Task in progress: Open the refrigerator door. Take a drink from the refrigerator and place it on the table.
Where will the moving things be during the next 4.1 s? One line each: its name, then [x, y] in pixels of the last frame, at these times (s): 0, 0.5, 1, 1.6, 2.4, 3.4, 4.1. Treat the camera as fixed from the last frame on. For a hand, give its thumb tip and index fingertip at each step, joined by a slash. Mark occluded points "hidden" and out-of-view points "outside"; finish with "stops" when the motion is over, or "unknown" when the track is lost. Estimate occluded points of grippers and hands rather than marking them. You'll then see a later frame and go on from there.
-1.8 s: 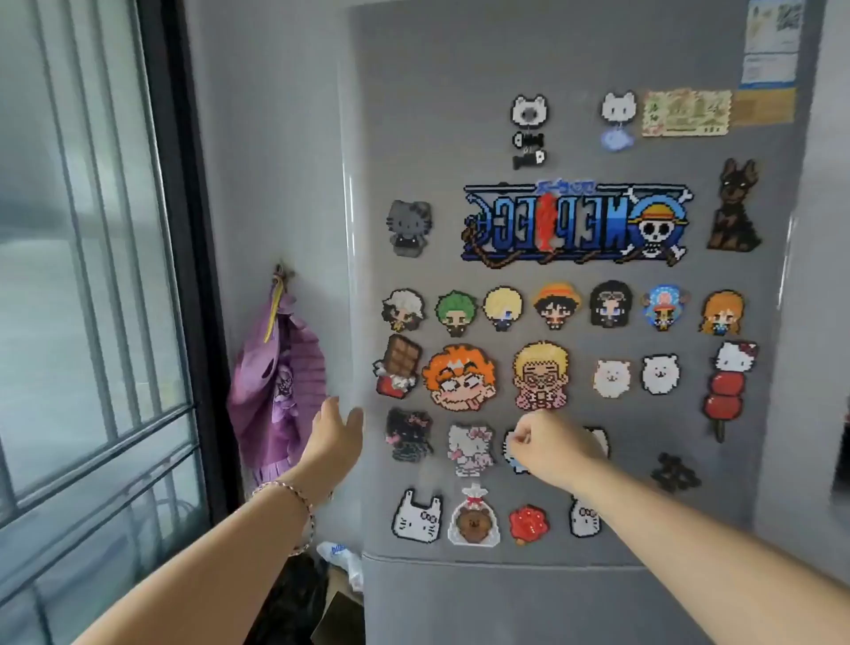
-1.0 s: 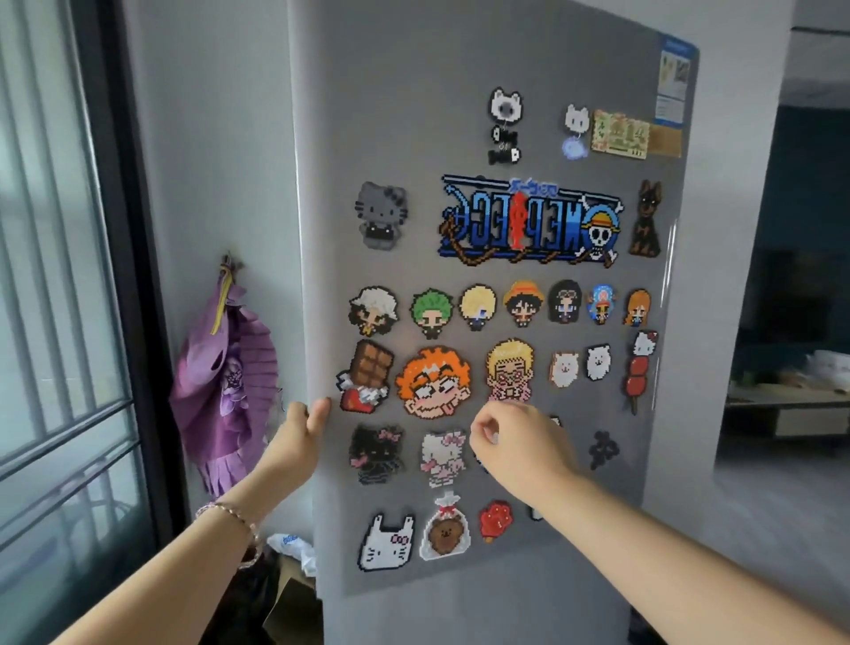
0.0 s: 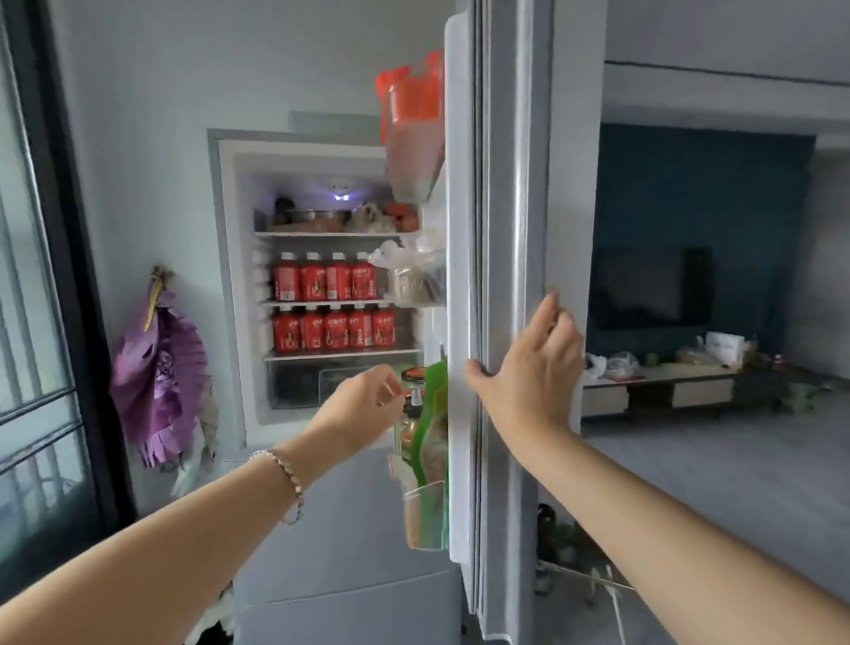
gray refrigerator door with magnets: [478, 313] [547, 291] [570, 293] [570, 293] hidden hidden hidden
left hand: [399, 397]/[402, 401] [508, 369]/[506, 374] [444, 358]/[439, 368] [319, 300]/[320, 298] [342, 265]/[327, 261] [356, 278]/[346, 264] [348, 280]/[339, 264]
right hand: [467, 357]/[555, 292] [658, 344]/[739, 294] [525, 351]/[518, 355] [364, 311]/[367, 313] [330, 279]/[354, 262] [341, 289]/[347, 264] [335, 287]/[338, 260]

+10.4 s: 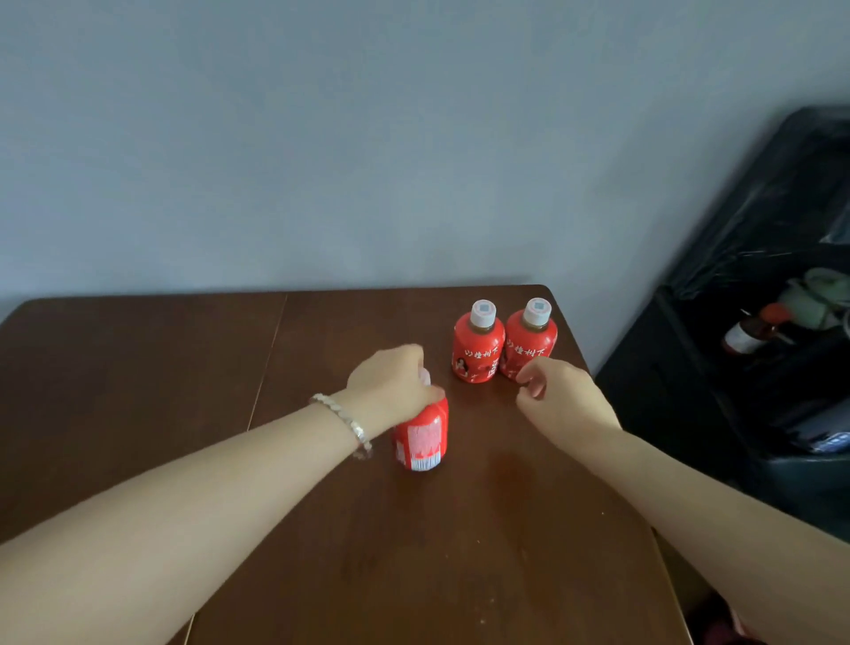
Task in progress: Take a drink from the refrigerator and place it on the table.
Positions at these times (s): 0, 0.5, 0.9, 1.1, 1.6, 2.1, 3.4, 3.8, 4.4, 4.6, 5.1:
red juice bottle with white cap: [421, 426] [427, 352] [434, 346] [425, 340] [425, 340] hidden hidden hidden hidden hidden hidden
left hand: [442, 385]/[422, 379] [445, 321]/[431, 313] [459, 348]/[456, 339] [465, 395]/[450, 406] outside unknown
right hand: [526, 386]/[514, 376] [529, 386]/[517, 378] [518, 398]/[509, 394] [521, 403]/[513, 399] outside unknown

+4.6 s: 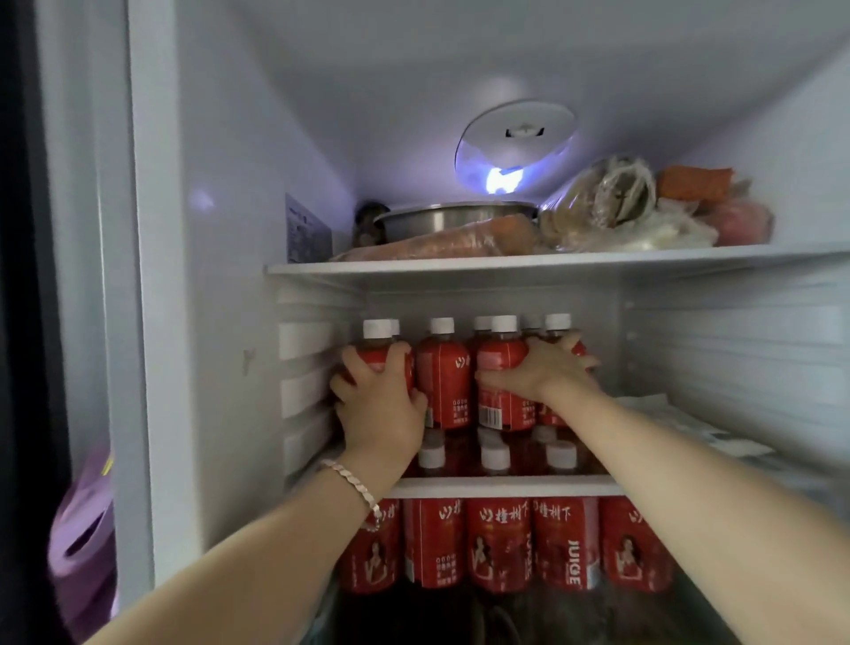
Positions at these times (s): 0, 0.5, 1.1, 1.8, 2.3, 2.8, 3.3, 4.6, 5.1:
red juice bottle with white cap: [380, 388] [454, 394] [468, 392] [469, 392] [433, 401] hidden hidden hidden hidden
red juice bottle with white cap: [505, 376] [524, 402] [517, 402] [522, 415] [518, 522] hidden hidden hidden hidden
red juice bottle with white cap: [562, 370] [555, 394] [547, 386] [559, 384] [580, 395] outside hidden hidden hidden
left hand: [414, 386]/[407, 344] [493, 360]/[502, 352] [536, 393]/[498, 341] [546, 412]/[506, 356] [568, 588]/[540, 400] outside unknown
right hand: [471, 374]/[517, 349] [501, 420]/[499, 353] [503, 442]/[503, 345] [507, 464]/[506, 350] [498, 639]/[519, 398] unknown

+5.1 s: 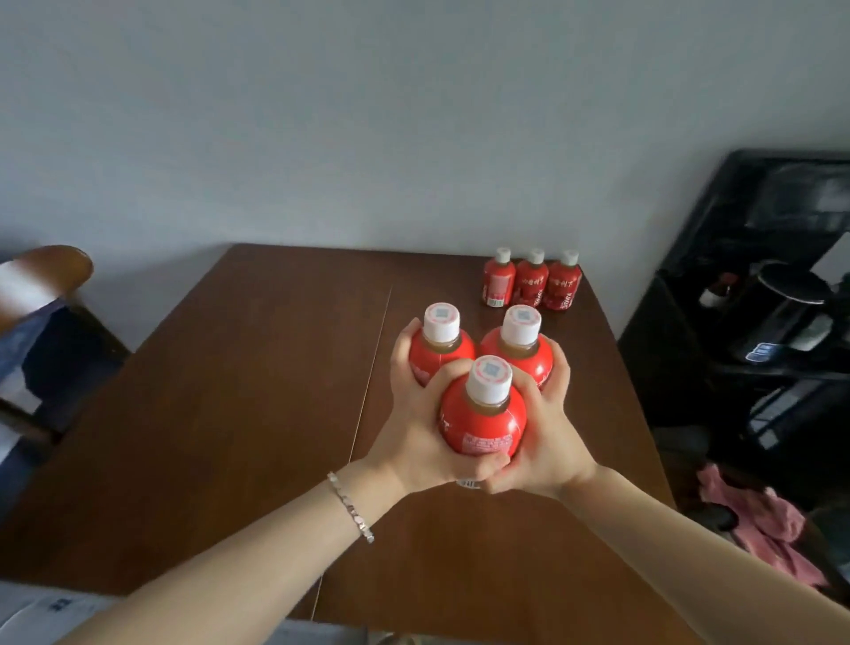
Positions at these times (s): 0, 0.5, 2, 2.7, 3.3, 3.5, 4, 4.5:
red juice bottle with white cap: [441, 352] [435, 303] [430, 272] stops
red juice bottle with white cap: [483, 418] [453, 340] [453, 349] [453, 349] [450, 341] [444, 315] [427, 290] [428, 286]
red juice bottle with white cap: [518, 354] [476, 313] [459, 273] stops
left hand: [502, 453]/[488, 369] [460, 353]/[457, 313] [438, 264]/[432, 256] [442, 259]/[441, 252] [419, 286]/[418, 276] [403, 298]/[408, 299] [378, 314]/[385, 319] [422, 249]/[414, 236]
right hand: [463, 472]/[479, 352] [437, 362]/[454, 305] [453, 256]/[463, 250] [460, 264]/[464, 245] [441, 328]/[442, 319] [432, 295]/[439, 290] [420, 277]/[437, 272] [458, 292]/[457, 290]

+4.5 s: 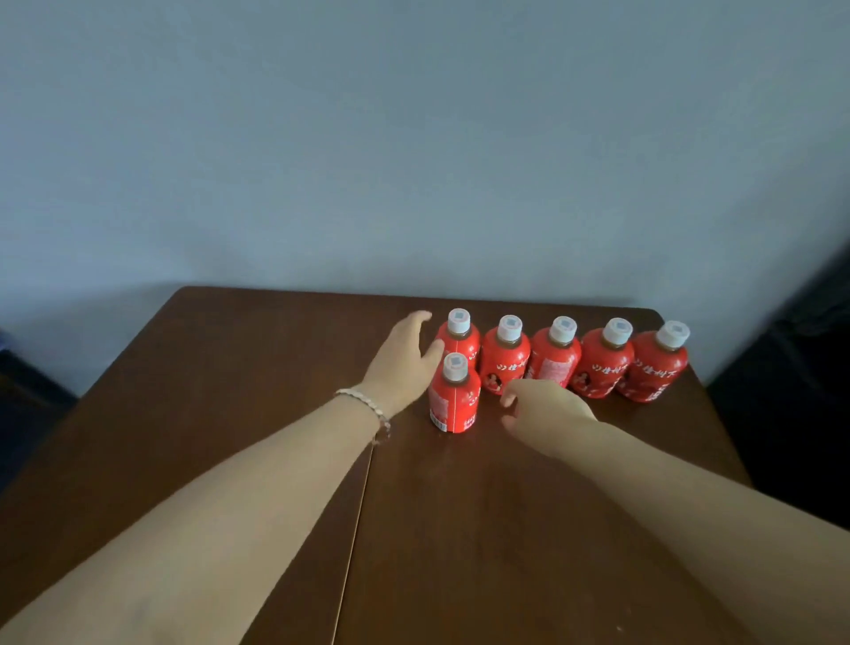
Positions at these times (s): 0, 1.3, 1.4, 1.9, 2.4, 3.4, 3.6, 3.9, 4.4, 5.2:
red juice bottle with white cap: [454, 395] [472, 397] [477, 400] [429, 424] hidden hidden hidden hidden hidden hidden
left hand: [443, 335]/[429, 306] [479, 377]/[435, 340] [486, 373]/[447, 333] [797, 644]/[718, 585] unknown
right hand: [507, 411]/[502, 400] [551, 429]/[541, 422] [559, 435]/[550, 427] outside unknown

